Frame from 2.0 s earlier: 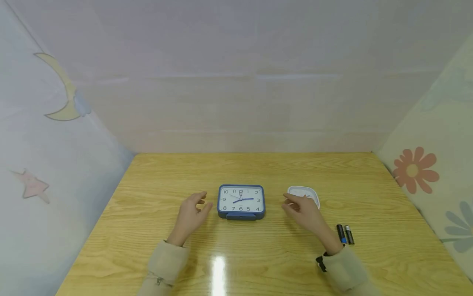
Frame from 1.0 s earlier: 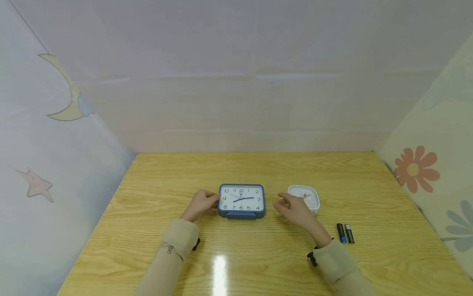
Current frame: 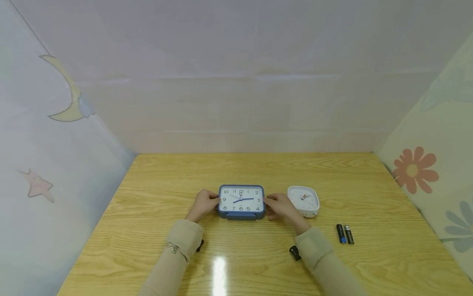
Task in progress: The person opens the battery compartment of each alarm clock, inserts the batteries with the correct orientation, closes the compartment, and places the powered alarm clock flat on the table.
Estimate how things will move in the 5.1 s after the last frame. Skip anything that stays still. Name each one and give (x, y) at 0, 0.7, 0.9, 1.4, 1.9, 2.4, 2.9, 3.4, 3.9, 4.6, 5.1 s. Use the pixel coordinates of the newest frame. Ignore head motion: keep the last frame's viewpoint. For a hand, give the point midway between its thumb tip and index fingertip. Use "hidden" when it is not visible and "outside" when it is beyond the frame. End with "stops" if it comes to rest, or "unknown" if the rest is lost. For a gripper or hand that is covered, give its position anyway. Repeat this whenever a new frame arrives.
blue rectangular alarm clock: (241, 201) (242, 201) (242, 201) (241, 201) (243, 200) (244, 200) (245, 199) (246, 198) (247, 197) stops
left hand: (225, 201) (225, 200) (225, 200) (224, 201) (226, 201) (227, 200) (228, 200) (230, 201) (231, 202) (234, 204) (235, 205)
right hand: (270, 200) (267, 197) (267, 197) (266, 196) (268, 194) (270, 190) (270, 189) (271, 187) (271, 185) (270, 182) (269, 181)

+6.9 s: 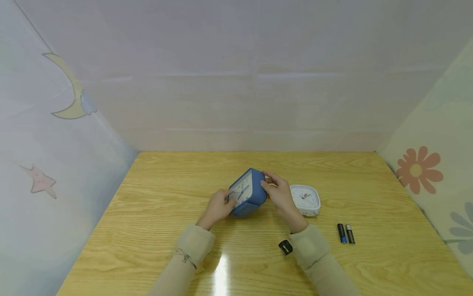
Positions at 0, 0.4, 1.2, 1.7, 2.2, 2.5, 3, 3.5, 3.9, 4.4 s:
right hand: (267, 178) (265, 177) (259, 183) stops

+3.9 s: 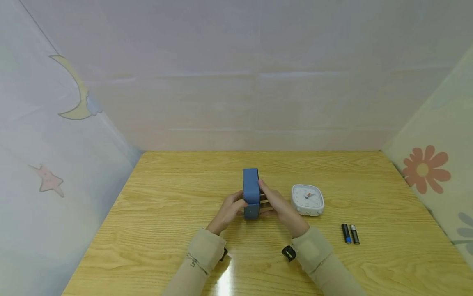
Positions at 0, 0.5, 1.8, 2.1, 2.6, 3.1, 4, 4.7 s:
left hand: (252, 197) (253, 191) (246, 191) (245, 191) (244, 192) (241, 191) (235, 189) (235, 187)
right hand: (262, 187) (262, 186) (261, 197) (260, 198) (260, 197) (262, 194) (261, 193) (267, 192)

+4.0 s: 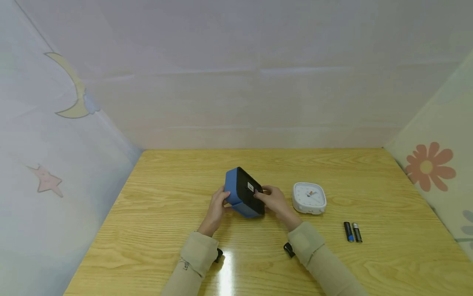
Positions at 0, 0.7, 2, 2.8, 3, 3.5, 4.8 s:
right hand: (263, 191) (269, 190) (275, 193) stops

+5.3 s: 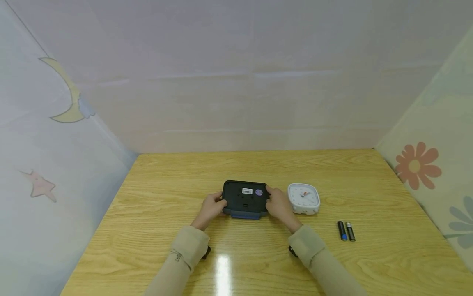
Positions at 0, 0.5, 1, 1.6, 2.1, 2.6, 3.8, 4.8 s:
right hand: (273, 194) (273, 192) (273, 192) (272, 191) (260, 196) (250, 203) stops

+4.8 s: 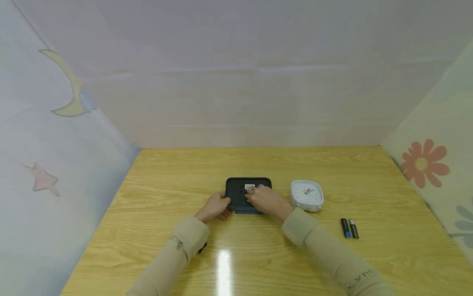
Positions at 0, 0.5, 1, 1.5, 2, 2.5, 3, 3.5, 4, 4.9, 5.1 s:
black battery cover: (244, 197) (244, 197) (244, 196) (245, 196) (245, 196) (246, 195) (246, 195) (245, 193) (246, 192) (251, 190) (253, 190)
right hand: (251, 201) (251, 200) (251, 199) (251, 199) (252, 200) (253, 200) (254, 202) (255, 201) (255, 197) (261, 193) (264, 193)

